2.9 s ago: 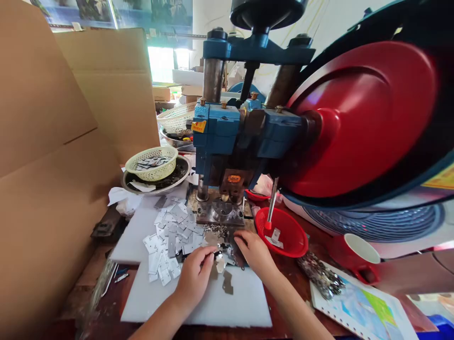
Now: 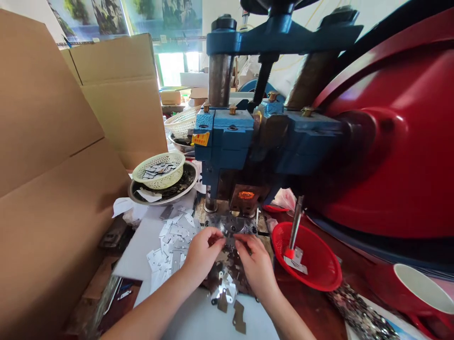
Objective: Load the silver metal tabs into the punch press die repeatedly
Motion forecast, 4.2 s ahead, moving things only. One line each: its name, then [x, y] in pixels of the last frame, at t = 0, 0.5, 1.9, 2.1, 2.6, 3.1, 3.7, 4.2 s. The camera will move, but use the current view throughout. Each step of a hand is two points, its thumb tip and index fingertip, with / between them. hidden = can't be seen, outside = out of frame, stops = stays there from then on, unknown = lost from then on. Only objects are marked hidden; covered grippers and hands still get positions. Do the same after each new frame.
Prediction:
rectangular silver plate: [227, 240] [234, 214] [232, 220] stops
left hand: [224, 238]/[224, 237] [227, 218]/[232, 211] [232, 256]/[236, 257] [226, 252]/[231, 251] [220, 236]/[224, 232] [221, 220]/[224, 217] [225, 217]/[227, 214] [225, 217]/[230, 214]
right hand: [237, 239]/[232, 237] [239, 218]/[238, 216] [246, 249]/[242, 248] [250, 242]/[245, 238] [247, 224]/[244, 225] [234, 230]/[232, 220] stops

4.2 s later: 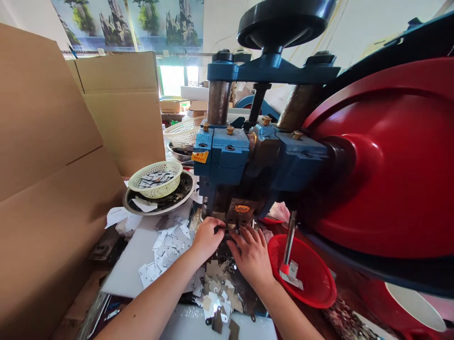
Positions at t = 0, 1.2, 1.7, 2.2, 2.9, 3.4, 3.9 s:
rectangular silver plate: [228, 233] [228, 233] [228, 233] [228, 233] [251, 235] hidden hidden
left hand: [221, 229]/[225, 227] [200, 246]/[204, 243] [230, 254]/[230, 232] [195, 258]/[199, 246] [195, 257]/[195, 252] [194, 259]/[206, 246] [208, 249]/[210, 245]
right hand: [230, 241]/[229, 232] [286, 270]/[271, 261] [287, 271]/[270, 262] [281, 267]/[274, 261] [258, 236]/[258, 240] [236, 269]/[232, 270] [231, 229]/[229, 231]

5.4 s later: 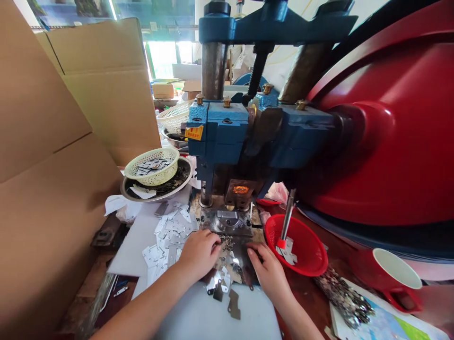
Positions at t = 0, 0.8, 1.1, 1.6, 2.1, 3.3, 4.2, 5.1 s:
left hand: [219, 244]/[220, 243] [223, 250]/[223, 248] [224, 250]/[224, 249] [223, 249]/[223, 250] [220, 241]/[221, 244] [223, 211]/[226, 210] [221, 212]/[226, 208] [194, 226]/[199, 220]
right hand: [250, 249]/[246, 247] [244, 237]/[240, 228] [244, 237]/[238, 228] [245, 235]/[240, 232] [234, 212]/[231, 212] [238, 219]/[228, 213] [236, 222]/[226, 214] [290, 248]/[278, 238]

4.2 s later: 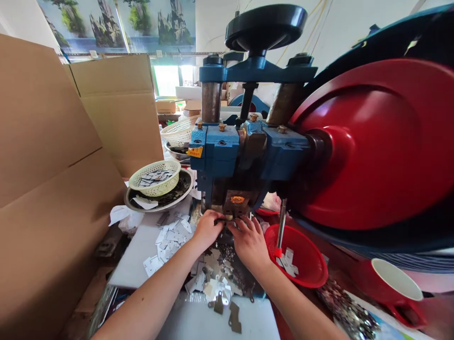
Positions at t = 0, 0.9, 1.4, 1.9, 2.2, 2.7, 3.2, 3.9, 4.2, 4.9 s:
rectangular silver plate: hidden hidden hidden hidden hidden hidden hidden [199, 251] [212, 259] [227, 218]
left hand: [220, 220]/[225, 216] [195, 234]/[199, 229] [183, 254]/[188, 250] [200, 266]/[205, 266] [192, 264]/[196, 261] [202, 251]/[199, 241] [196, 247]/[197, 249] [194, 247]/[196, 239] [204, 262]/[203, 250] [221, 220]/[223, 216]
right hand: [235, 230]/[225, 222] [287, 255]/[275, 246] [247, 228]/[245, 225] [279, 243]/[282, 242] [226, 265]/[222, 270] [230, 249]/[229, 254] [232, 226]/[227, 225] [207, 258]/[202, 252] [226, 265]/[218, 262] [232, 220]/[232, 220]

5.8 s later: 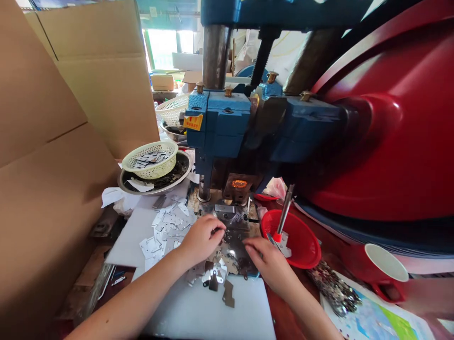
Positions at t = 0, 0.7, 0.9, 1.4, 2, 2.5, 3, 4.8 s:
left hand: [221, 229]/[227, 228] [223, 262]/[229, 256] [225, 256]/[227, 255] [212, 243]/[215, 241] [212, 215]/[216, 212] [214, 207]/[217, 205] [218, 204]/[221, 203] [183, 221]/[188, 217]
right hand: [247, 245]/[241, 242] [236, 259]/[239, 265] [233, 249]/[229, 253] [240, 230]/[236, 223] [238, 213]/[235, 214] [227, 216]/[224, 209] [230, 215]/[227, 207] [285, 235]/[263, 225]

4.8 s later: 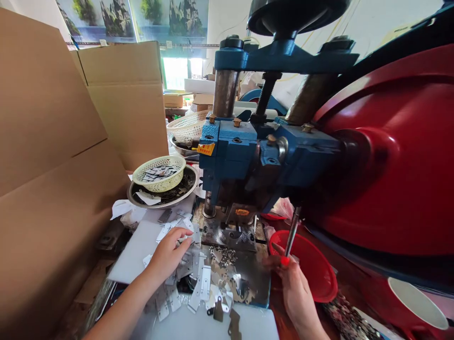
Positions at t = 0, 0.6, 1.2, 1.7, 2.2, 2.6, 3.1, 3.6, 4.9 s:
rectangular silver plate: hidden hidden [203, 263] [204, 256] [218, 265] [225, 250] [230, 222] [231, 224] [230, 227]
left hand: [188, 239]/[193, 234] [205, 300]/[210, 265] [201, 264]/[204, 251] [198, 240]/[216, 249] [210, 235]/[224, 259] [224, 249]/[227, 247] [227, 223]/[228, 219] [226, 224]/[229, 213] [228, 275]/[235, 276]
right hand: [295, 262]/[271, 248] [274, 240]/[274, 243] [238, 261]/[234, 264] [232, 222]/[233, 227] [225, 262]/[219, 259] [236, 256]/[233, 252] [238, 223]/[237, 226] [238, 225]/[237, 222] [254, 251]/[249, 245]

